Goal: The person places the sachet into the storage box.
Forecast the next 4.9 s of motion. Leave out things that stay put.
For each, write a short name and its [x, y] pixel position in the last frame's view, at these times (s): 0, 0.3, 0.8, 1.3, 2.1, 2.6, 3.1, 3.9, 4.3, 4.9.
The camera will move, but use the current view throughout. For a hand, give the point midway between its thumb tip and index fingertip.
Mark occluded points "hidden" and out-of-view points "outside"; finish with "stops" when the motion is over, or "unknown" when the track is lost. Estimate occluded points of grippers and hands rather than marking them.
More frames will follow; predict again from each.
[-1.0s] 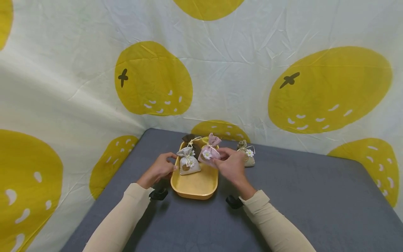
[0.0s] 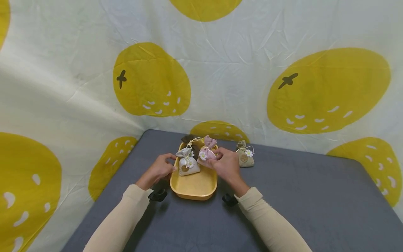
pink drawstring sachet with white flower: [207, 155] [208, 158] [207, 155] [212, 168] stops
beige drawstring sachet with white flower: [245, 157] [245, 157] [245, 157] [245, 157] [244, 156] [246, 156] [245, 153] [242, 152] [239, 152] [233, 150]
right hand: [214, 158] [213, 158] [211, 159] [228, 152] [249, 155] [252, 155] [252, 152] [249, 150] [246, 151] [241, 151]

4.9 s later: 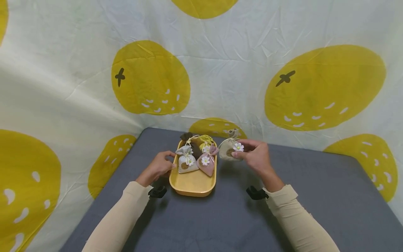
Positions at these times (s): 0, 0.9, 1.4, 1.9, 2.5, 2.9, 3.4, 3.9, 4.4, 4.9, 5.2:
beige drawstring sachet with white flower: [230, 148] [220, 148] [214, 149] [206, 151] [201, 154] [200, 154] [199, 155] [197, 157] [196, 159] [196, 161] [195, 164]
right hand: [239, 148] [229, 148] [223, 148] [215, 151] [211, 154] [209, 155] [208, 157] [207, 159] [206, 160] [205, 162] [204, 165]

